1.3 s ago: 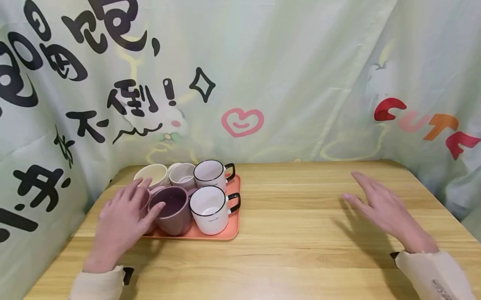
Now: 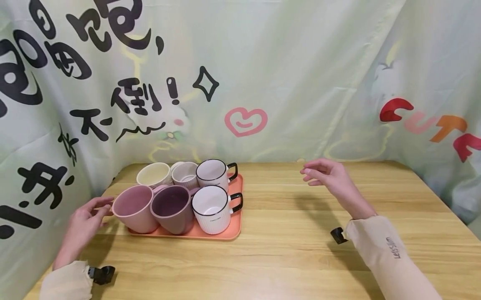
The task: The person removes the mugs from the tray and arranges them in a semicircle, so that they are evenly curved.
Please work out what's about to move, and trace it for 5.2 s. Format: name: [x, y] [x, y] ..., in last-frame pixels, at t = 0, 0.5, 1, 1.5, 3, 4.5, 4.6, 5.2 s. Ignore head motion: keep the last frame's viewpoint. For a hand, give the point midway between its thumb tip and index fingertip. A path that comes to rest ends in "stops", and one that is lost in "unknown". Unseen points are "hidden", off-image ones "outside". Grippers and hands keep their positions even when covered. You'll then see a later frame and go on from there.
white ribbed mug with black rim: [212, 209] [212, 209] [212, 209] [212, 209] [212, 209] [251, 197] [255, 197] [274, 203]
left hand: [113, 202] [121, 210] [128, 221] [134, 224] stops
right hand: [309, 169] [297, 169] [284, 173] [269, 176] [234, 193] [275, 186] [280, 187] [299, 192]

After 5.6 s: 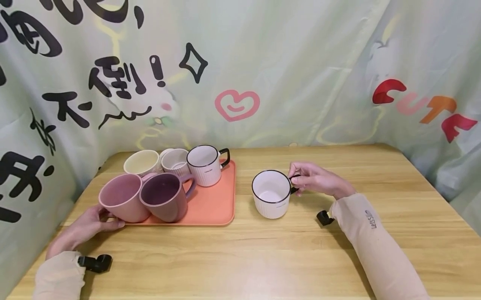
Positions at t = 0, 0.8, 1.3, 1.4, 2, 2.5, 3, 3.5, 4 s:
white ribbed mug with black rim: [271, 194] [281, 190] stops
right hand: [296, 182] [298, 173] [302, 151] [299, 146] [271, 137] [242, 144] [223, 159] [210, 171] [200, 177]

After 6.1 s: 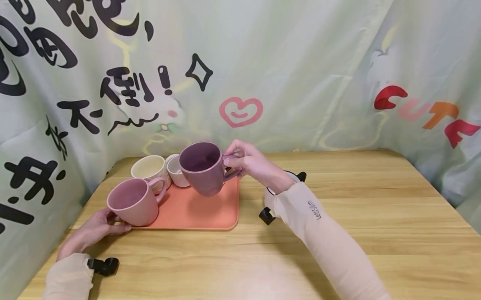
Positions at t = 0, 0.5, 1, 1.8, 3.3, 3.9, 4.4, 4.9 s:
dark purple mug: [203, 168] [220, 156] [239, 151] [266, 141] [290, 154] [291, 161] stops
right hand: [229, 161] [246, 150] [267, 146] [294, 137] [316, 151] [317, 160] [314, 156] [311, 153]

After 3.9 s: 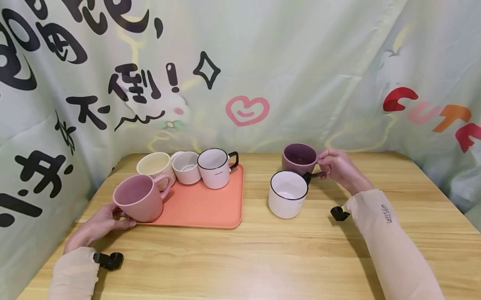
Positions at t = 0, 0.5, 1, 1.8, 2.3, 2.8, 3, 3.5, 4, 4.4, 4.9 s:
right hand: [324, 161] [320, 157] [317, 154] [317, 145] [307, 128] [277, 129] [266, 130] [243, 141] [225, 154] [213, 161] [198, 168]

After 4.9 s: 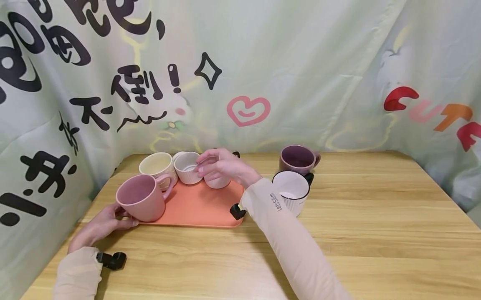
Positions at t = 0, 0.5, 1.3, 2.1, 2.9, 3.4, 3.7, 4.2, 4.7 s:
pink mug: [141, 198] [141, 198] [141, 198] [144, 198] [156, 198] [161, 191] [168, 179] [177, 169] [193, 155]
right hand: [200, 168] [186, 178] [176, 183] [177, 192] [176, 197] [182, 189] [190, 179] [198, 167] [216, 153]

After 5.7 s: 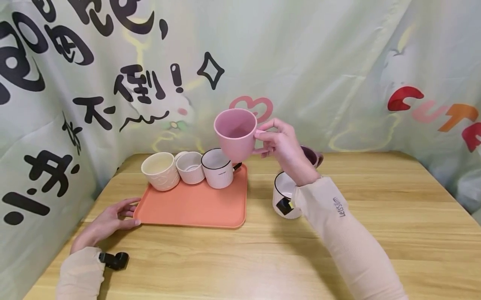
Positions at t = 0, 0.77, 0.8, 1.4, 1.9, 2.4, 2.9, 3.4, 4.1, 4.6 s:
pink mug: [237, 134] [263, 125] [264, 124] [284, 120] [294, 122] [308, 121] [317, 122] [321, 129] [320, 141] [317, 146]
right hand: [260, 133] [286, 124] [287, 123] [306, 119] [316, 121] [331, 121] [340, 121] [344, 129] [341, 142] [338, 150]

